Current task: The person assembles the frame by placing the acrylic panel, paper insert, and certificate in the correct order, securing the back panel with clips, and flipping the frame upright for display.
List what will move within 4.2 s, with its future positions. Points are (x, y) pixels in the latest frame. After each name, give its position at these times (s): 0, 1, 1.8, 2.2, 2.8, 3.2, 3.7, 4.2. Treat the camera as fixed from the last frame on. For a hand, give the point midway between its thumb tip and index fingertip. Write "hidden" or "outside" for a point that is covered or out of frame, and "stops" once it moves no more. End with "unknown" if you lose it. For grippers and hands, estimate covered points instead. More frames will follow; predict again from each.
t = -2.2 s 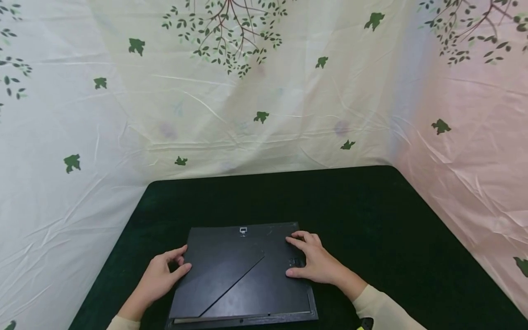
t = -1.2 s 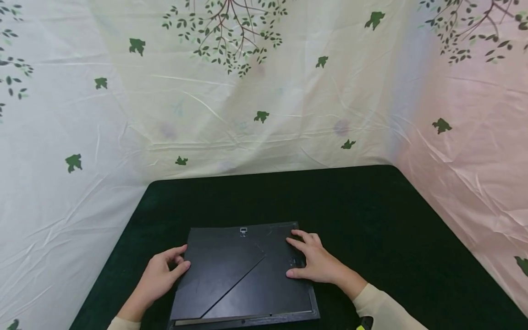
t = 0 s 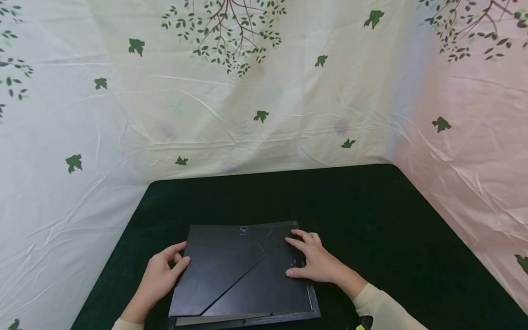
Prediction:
black back panel with stand: (241, 269) (243, 271) (243, 272) (244, 270) (263, 240) (274, 228) stops
black picture frame: (243, 273) (243, 273) (244, 273) (245, 272) (263, 242) (274, 230) stops
left hand: (190, 250) (193, 259) (196, 255) (195, 253) (215, 224) (230, 214) (234, 212) (233, 217)
right hand: (286, 255) (286, 254) (290, 242) (291, 239) (306, 211) unknown

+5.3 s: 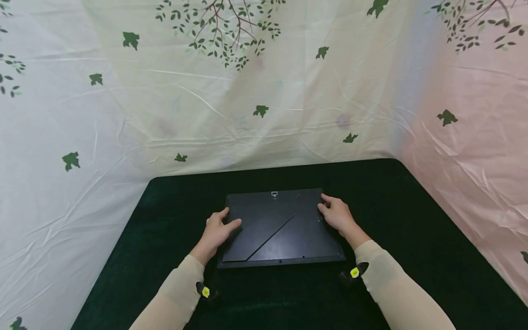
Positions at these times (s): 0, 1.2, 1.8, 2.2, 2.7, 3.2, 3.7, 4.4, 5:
left hand: (234, 213) (234, 218) (235, 215) (236, 214) (234, 217) (231, 225) (233, 226) (237, 228) (251, 239)
right hand: (322, 198) (322, 202) (319, 205) (315, 208) (319, 215) (325, 219) (327, 220) (313, 229) (306, 238)

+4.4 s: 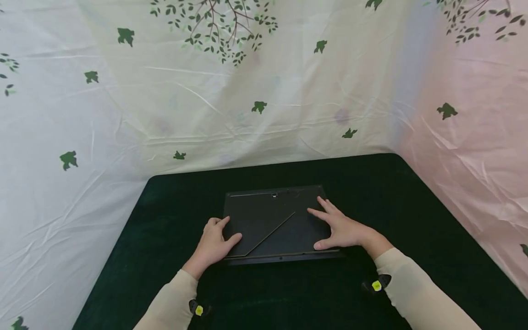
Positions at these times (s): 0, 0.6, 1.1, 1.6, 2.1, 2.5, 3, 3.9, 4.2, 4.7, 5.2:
left hand: (236, 225) (250, 236) (251, 238) (243, 235) (226, 239) stops
right hand: (313, 225) (306, 235) (308, 234) (314, 225) (329, 227) (329, 228) unknown

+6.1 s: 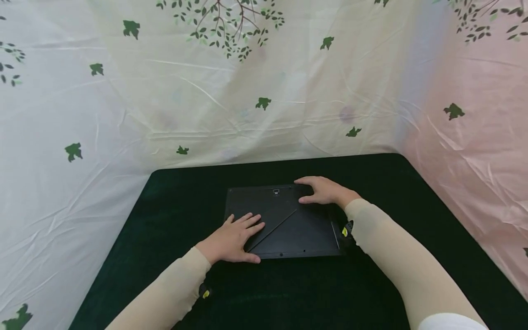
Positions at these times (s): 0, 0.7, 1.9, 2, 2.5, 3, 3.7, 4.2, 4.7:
right hand: (298, 192) (294, 194) (294, 194) (294, 194) (305, 208) (303, 231) (301, 228) (300, 227) (304, 222)

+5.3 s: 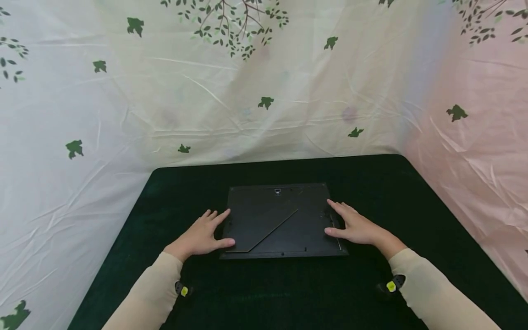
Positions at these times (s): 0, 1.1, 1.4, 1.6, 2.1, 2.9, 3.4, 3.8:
black back panel with stand: (280, 219) (282, 220) (282, 217) (282, 214) (280, 195) (279, 172) stops
black picture frame: (280, 220) (282, 221) (282, 218) (282, 215) (280, 195) (279, 172) stops
left hand: (233, 225) (241, 229) (241, 225) (241, 222) (237, 206) (237, 187) (237, 187) (240, 189)

